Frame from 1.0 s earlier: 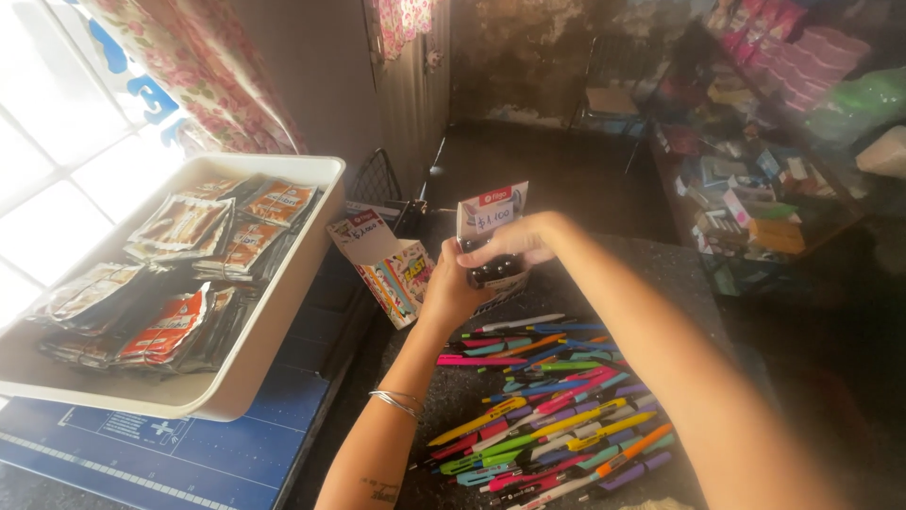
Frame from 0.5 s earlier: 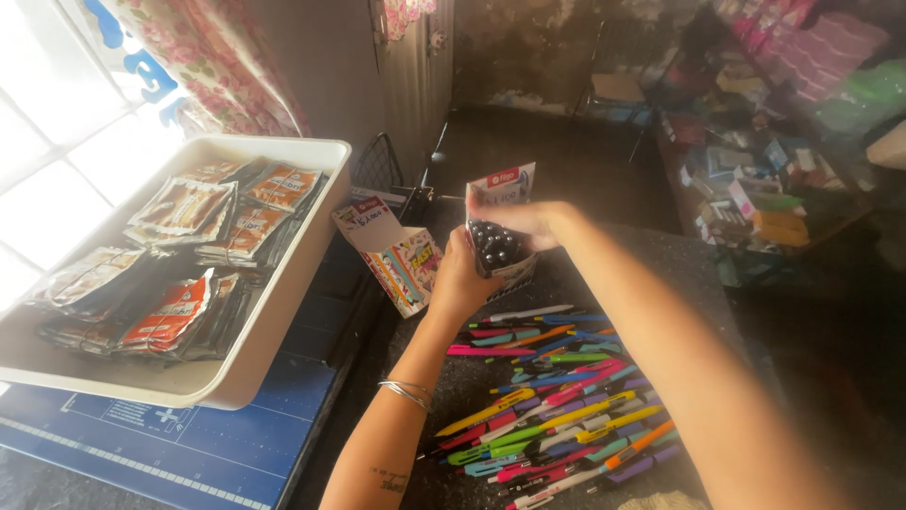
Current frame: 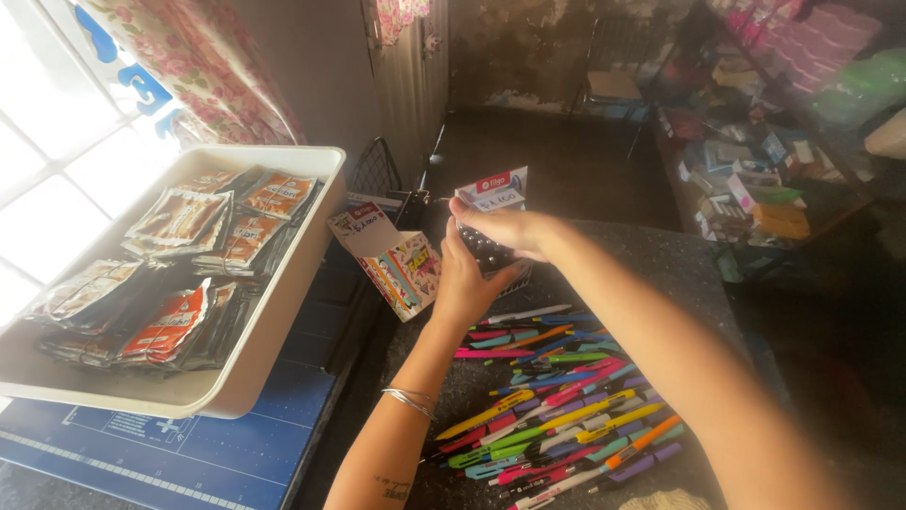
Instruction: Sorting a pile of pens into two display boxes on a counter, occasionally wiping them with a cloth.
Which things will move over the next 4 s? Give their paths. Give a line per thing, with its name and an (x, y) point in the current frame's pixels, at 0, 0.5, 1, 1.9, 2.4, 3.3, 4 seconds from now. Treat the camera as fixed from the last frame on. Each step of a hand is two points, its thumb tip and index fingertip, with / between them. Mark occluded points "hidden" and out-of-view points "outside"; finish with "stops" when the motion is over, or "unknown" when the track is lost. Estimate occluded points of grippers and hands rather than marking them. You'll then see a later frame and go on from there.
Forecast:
bunch of black pens: (488, 251) (489, 246) (492, 247) (497, 246) (508, 247) (491, 246) hidden
left hand: (518, 269)/(450, 216) (519, 269)/(454, 220) (480, 266)/(467, 250) (499, 248)/(496, 245) (511, 248)/(504, 239) (475, 223)/(478, 219) (534, 278)/(541, 272)
right hand: (445, 187)/(469, 216) (458, 179)/(485, 209) (473, 223)/(496, 223) (506, 277)/(485, 242) (518, 265)/(492, 239) (509, 244)/(492, 234) (691, 352)/(674, 329)

